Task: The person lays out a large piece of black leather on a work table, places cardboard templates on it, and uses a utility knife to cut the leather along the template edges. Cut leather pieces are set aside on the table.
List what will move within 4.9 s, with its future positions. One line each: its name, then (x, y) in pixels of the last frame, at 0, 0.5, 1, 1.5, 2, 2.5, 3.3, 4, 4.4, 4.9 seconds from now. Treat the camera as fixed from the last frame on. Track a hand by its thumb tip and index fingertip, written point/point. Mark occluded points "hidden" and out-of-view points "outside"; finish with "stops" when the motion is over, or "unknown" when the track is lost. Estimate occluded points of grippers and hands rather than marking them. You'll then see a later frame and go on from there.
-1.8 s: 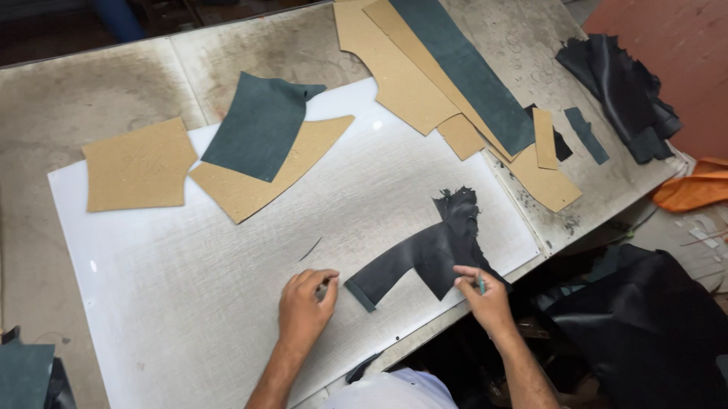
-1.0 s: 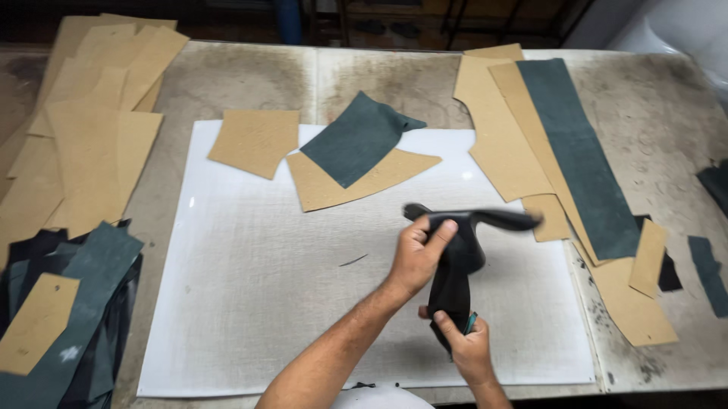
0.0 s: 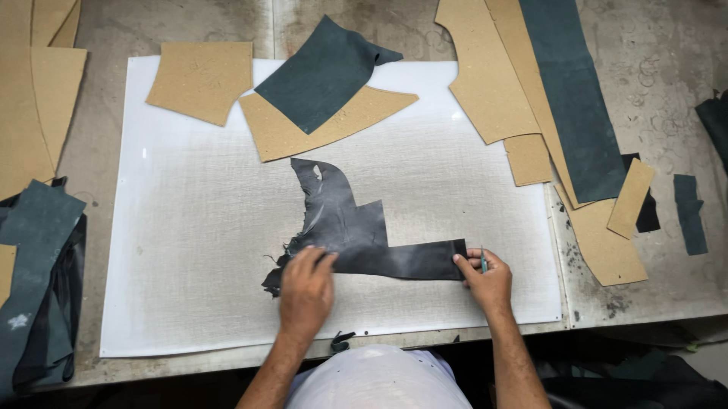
irregular black leather piece: (347, 233) (331, 228) stops
narrow rectangular cardboard template: (630, 198) (646, 198) (586, 186) (418, 259) (426, 258) (419, 259) (429, 254) stops
teal utility knife: (483, 262) (610, 232) (616, 239) (480, 250) (483, 256) (451, 226) (475, 240) (380, 281) (383, 283) (418, 278)
left hand: (335, 273)/(333, 253) (470, 322)/(463, 264) (359, 297)/(338, 266) (380, 287)/(383, 272) (390, 285)/(391, 269) (433, 301)/(421, 268) (417, 284)/(408, 267) (415, 258)/(442, 250) (427, 258)/(437, 253) (418, 257)/(440, 252)
right hand: (457, 259)/(464, 255) (588, 224)/(592, 221) (593, 216)/(606, 214) (459, 254)/(466, 243) (466, 257)/(468, 255) (450, 242)/(445, 225) (466, 249)/(456, 233) (377, 279)/(380, 267) (377, 279)/(380, 267) (389, 303)/(384, 282)

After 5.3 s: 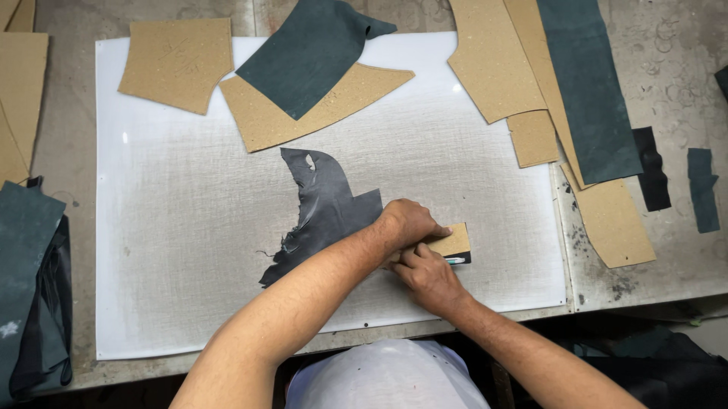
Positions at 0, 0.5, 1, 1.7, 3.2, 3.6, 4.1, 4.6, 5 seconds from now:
irregular black leather piece: (322, 209) (322, 209) (399, 256) (405, 260) (274, 240) (355, 195) (373, 228) (369, 235) (369, 235)
narrow rectangular cardboard template: (448, 241) (451, 242) (529, 258) (669, 202) (653, 204) (653, 204) (653, 204) (647, 211) (522, 197)
teal utility knife: (450, 260) (514, 257) (534, 279) (654, 233) (337, 257) (459, 223) (613, 240) (649, 248) (573, 239)
rectangular black leather strip: hidden (463, 248) (509, 259) (657, 201) (641, 203) stops
left hand: (415, 245)/(447, 235) (431, 253)/(432, 223) (494, 291)/(488, 268) (371, 227)/(355, 220) (264, 262)/(267, 267) (304, 202)/(308, 200) (315, 263)/(299, 249) (404, 288)/(375, 236) (384, 274)/(363, 225)
right hand: (406, 268)/(395, 264) (497, 264)/(497, 244) (508, 264)/(512, 257) (613, 220)/(623, 209) (331, 268)/(335, 237) (428, 209)/(434, 202) (584, 236)/(600, 231) (626, 213)/(656, 209) (556, 216)/(570, 205)

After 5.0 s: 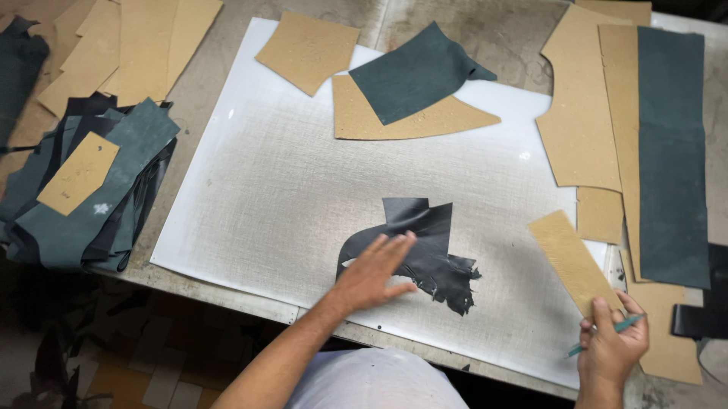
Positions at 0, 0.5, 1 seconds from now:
narrow rectangular cardboard template: (574, 267) (498, 259) (416, 246)
teal utility knife: (614, 331) (536, 321) (432, 272)
left hand: (414, 292)/(409, 240) (367, 284)/(373, 255) (367, 256)/(355, 245)
right hand: (603, 301)/(622, 296) (515, 293)/(528, 281) (417, 270)/(418, 257)

